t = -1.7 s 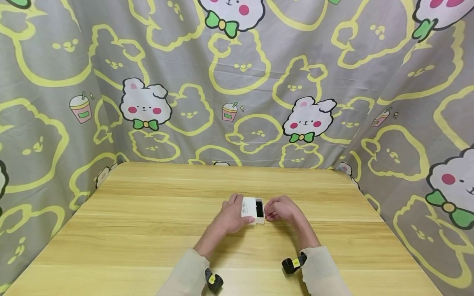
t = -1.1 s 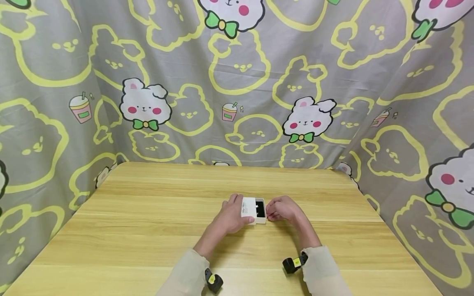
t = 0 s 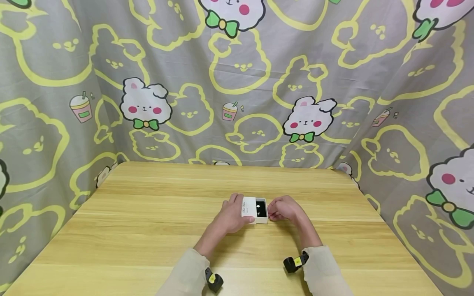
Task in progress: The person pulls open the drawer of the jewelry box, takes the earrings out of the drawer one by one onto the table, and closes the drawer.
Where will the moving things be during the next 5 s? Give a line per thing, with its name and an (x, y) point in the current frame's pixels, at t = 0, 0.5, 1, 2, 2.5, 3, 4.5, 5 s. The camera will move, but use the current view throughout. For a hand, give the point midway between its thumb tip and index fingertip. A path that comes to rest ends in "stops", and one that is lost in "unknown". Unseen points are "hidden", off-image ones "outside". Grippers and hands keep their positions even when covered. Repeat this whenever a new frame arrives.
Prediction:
right hand: (269, 213) (269, 214) (269, 214) (272, 214) (273, 214) (273, 214) (271, 210) (274, 203)

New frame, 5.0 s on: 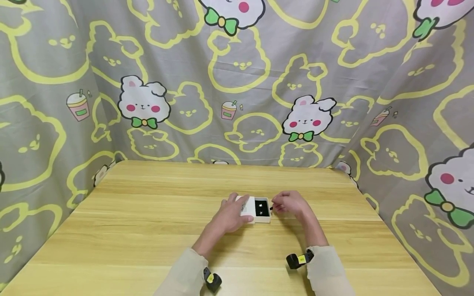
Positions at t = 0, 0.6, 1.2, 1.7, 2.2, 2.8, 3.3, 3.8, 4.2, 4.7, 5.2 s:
right hand: (273, 202) (268, 197) (264, 200) (262, 203) (262, 204) (261, 206) stops

